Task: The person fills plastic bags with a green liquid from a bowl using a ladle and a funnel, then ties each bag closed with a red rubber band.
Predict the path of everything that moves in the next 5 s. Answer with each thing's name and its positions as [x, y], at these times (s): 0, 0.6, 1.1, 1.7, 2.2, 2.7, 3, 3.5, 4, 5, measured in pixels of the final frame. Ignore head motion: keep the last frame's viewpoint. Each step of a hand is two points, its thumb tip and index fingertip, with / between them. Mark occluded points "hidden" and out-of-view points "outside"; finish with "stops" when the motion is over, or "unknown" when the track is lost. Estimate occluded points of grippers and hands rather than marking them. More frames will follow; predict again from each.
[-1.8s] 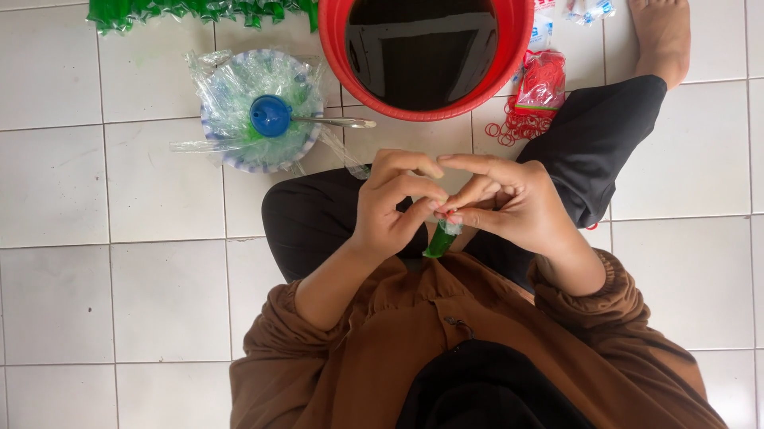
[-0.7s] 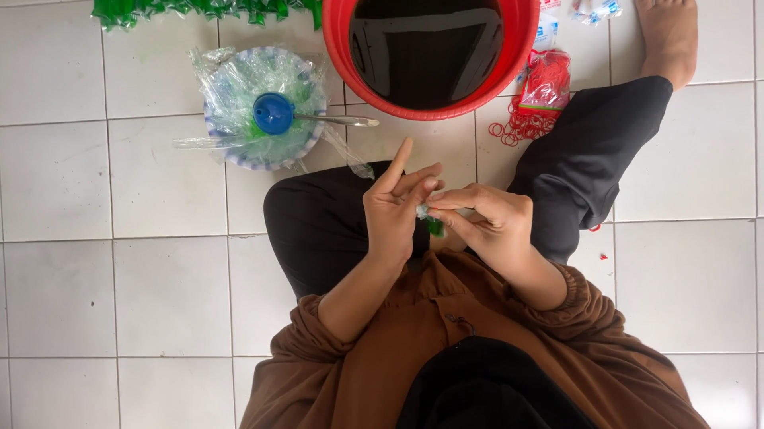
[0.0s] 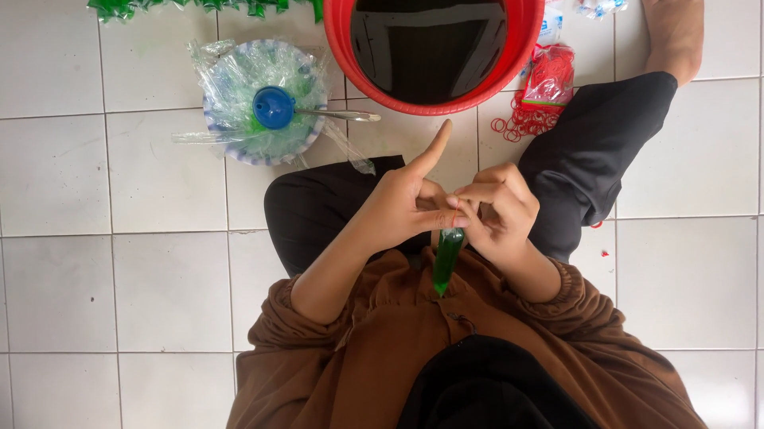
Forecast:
plastic tube bag of green liquid: [448, 254] [442, 219] [465, 215] [465, 206] [459, 211] [471, 199] [460, 180] [442, 216] [445, 221] [434, 193]
red rubber band: hidden hidden [472, 193] [472, 191] [473, 188] [469, 170] [466, 169] hidden hidden [423, 170]
left hand: [469, 224]/[447, 124] [468, 202]/[466, 140] [468, 202]/[447, 184] [465, 188]/[467, 200] [467, 192]/[462, 197] [465, 189]/[470, 186] [454, 183]/[459, 185] [454, 200]/[465, 202] [448, 205]/[450, 215] [435, 176]/[439, 151]
right hand: [454, 206]/[457, 190] [480, 175]/[475, 170] [478, 175]/[475, 173] [470, 184]/[463, 179] [484, 176]/[476, 166] [458, 163]/[463, 132] [451, 185]/[474, 112] [444, 218]/[452, 128] [451, 214]/[444, 150] [439, 192]/[447, 198]

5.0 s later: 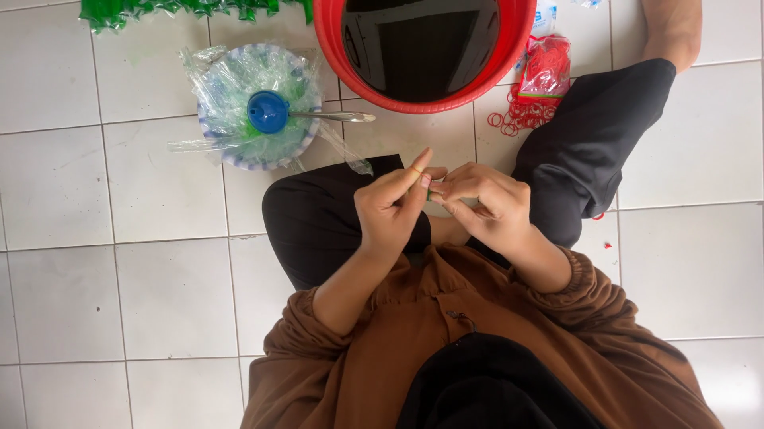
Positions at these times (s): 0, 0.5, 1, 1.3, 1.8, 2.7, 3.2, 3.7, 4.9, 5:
plastic tube bag of green liquid: [429, 193] [441, 187] [443, 177] [436, 199] [310, 80] hidden hidden hidden hidden hidden
plastic tube bag of green liquid: [202, 145] [202, 145] [202, 145] [202, 145] [202, 145] [202, 145] [202, 145] [193, 144] [418, 185] [428, 186]
blue plastic funnel: [267, 112] [267, 112] [267, 112] [267, 112] [267, 112] [267, 112] [267, 112] [307, 106] [460, 127] [464, 129]
red rubber band: [417, 170] [434, 176] [437, 169] [435, 148] hidden hidden hidden hidden hidden hidden
left hand: [429, 176]/[431, 150] [448, 189]/[449, 162] [438, 173]/[432, 159] [412, 171]/[394, 136] [322, 116]/[302, 92] outside [247, 155]/[233, 142] [200, 144]/[192, 150] [424, 175]/[421, 177] [433, 175]/[430, 176]
right hand: [433, 192]/[441, 198] [452, 189]/[478, 157] [423, 198]/[436, 144] [427, 188]/[421, 166] [410, 162]/[407, 147] [401, 165]/[397, 157] [277, 139]/[253, 110] [318, 119]/[323, 108] [445, 169]/[492, 142] [458, 167]/[502, 147]

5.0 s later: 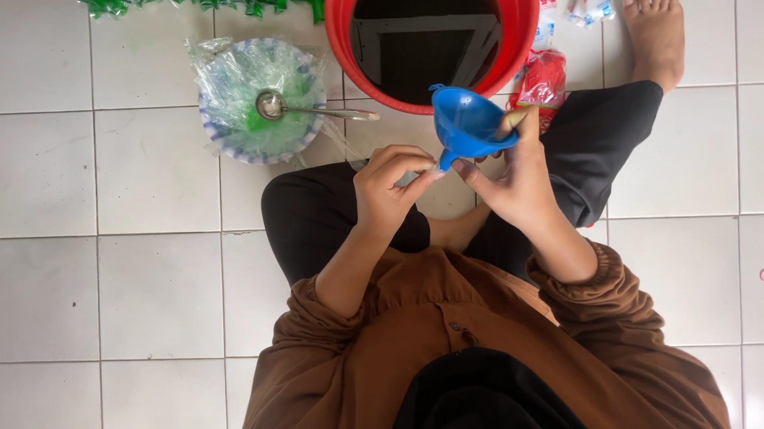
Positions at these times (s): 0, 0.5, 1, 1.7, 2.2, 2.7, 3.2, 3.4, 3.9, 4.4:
plastic tube bag of green liquid: [434, 174] [374, 189] [360, 175] [346, 160] [376, 142] [406, 124] [397, 127] [397, 124] [397, 126] [401, 113]
blue plastic funnel: [468, 124] [379, 135] [334, 132] [392, 115] [428, 66] [424, 67] [428, 62] [427, 62] [425, 65] [421, 60]
metal ladle: [314, 111] [314, 111] [317, 117] [470, 92] [476, 102] [469, 102] [514, 55] [546, 30] [468, 89] [475, 82]
left hand: [439, 165]/[436, 165] [375, 155]/[368, 162] [325, 139]/[324, 147] [390, 129]/[378, 130] [427, 89]/[412, 84] [424, 91]/[409, 86] [426, 87]/[411, 83] [423, 86]/[404, 86] [421, 89]/[406, 83] [421, 85]/[404, 79]
right hand: [462, 160]/[506, 140] [413, 158]/[403, 125] [341, 118]/[334, 103] [488, 118]/[486, 111] [514, 111]/[516, 97] [505, 98]/[497, 94] [578, 42]/[569, 44] [618, 13]/[603, 24] [506, 128]/[496, 129] [495, 76]/[490, 77]

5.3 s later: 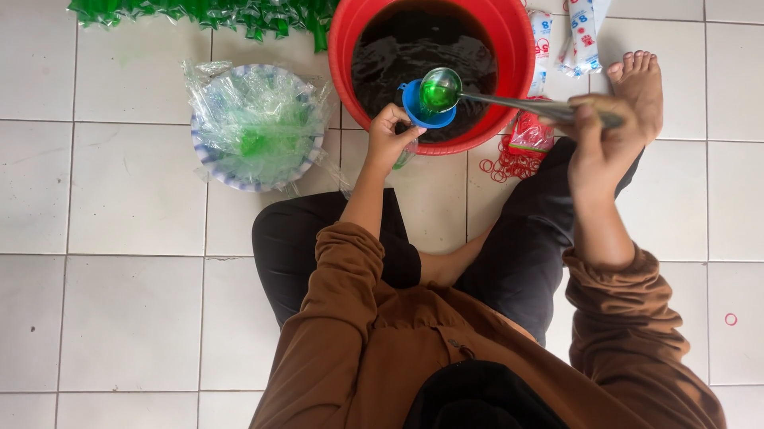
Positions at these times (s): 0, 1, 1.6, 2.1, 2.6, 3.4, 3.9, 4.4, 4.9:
plastic tube bag of green liquid: [403, 156] [402, 157] [403, 158] [404, 155] [405, 153] [405, 154] [404, 155] [403, 157] [388, 160]
blue plastic funnel: [427, 107] [426, 101] [425, 105] [424, 102] [425, 101] [424, 103] [425, 102] [413, 104] [400, 116]
metal ladle: [513, 104] [487, 120] [510, 104] [517, 90] [491, 120] [513, 103] [516, 108] [468, 147] [471, 176]
left hand: [425, 129]/[409, 124] [427, 127]/[413, 120] [424, 128]/[409, 123] [426, 128]/[411, 120] [425, 127]/[411, 119] [424, 127]/[409, 123] [424, 127]/[408, 122] [423, 129]/[407, 118] [407, 135]/[392, 121]
right hand: [590, 99]/[568, 104] [534, 113]/[525, 114] [584, 110]/[574, 110] [567, 121]/[559, 123] [534, 118]/[527, 118] [585, 125]/[576, 121] [591, 142]/[584, 138] [496, 198]/[487, 195] [499, 229]/[487, 223]

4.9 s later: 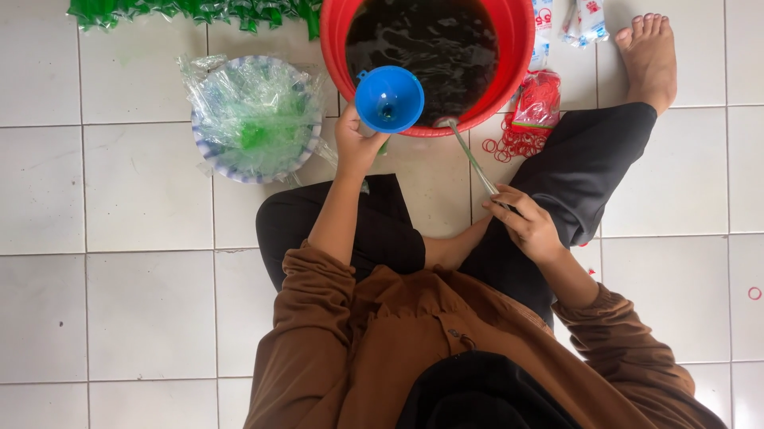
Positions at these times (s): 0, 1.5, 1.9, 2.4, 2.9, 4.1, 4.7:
plastic tube bag of green liquid: [382, 145] [336, 176] [326, 171] [337, 174] [374, 175] [456, 187] [440, 195]
blue plastic funnel: [389, 99] [364, 147] [423, 93] [276, 106] [236, 139] stops
metal ladle: [470, 157] [304, 138] stops
left hand: [399, 118]/[383, 105] [351, 161]/[341, 167] [342, 158]/[338, 161] [348, 161]/[344, 166] [367, 168]/[364, 168] [450, 182]/[446, 176] [450, 206]/[449, 180]
right hand: [497, 209]/[485, 204] [352, 160]/[371, 142] [430, 111]/[415, 102] [279, 105]/[265, 100] [517, 128]/[516, 119] [533, 143]/[541, 134] [440, 194]/[443, 189]

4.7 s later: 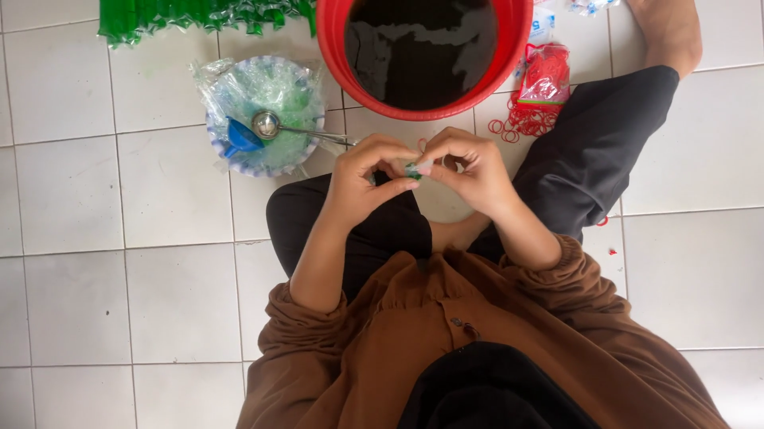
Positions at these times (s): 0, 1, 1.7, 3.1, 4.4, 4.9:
plastic tube bag of green liquid: [414, 170] [416, 178] [407, 182] [582, 184] [439, 237] [375, 196]
red rubber band: [423, 145] [422, 146] [422, 167] hidden hidden [475, 126]
left hand: [423, 180]/[419, 154] [418, 168]/[415, 154] [420, 187]/[416, 185] [506, 185]/[498, 184] [439, 148]/[427, 155] [422, 148]/[417, 153]
right hand: [416, 170]/[418, 165] [431, 145]/[430, 138] [426, 145]/[424, 144] [428, 228]/[457, 234] [469, 166]/[463, 151] [490, 129]/[492, 113]

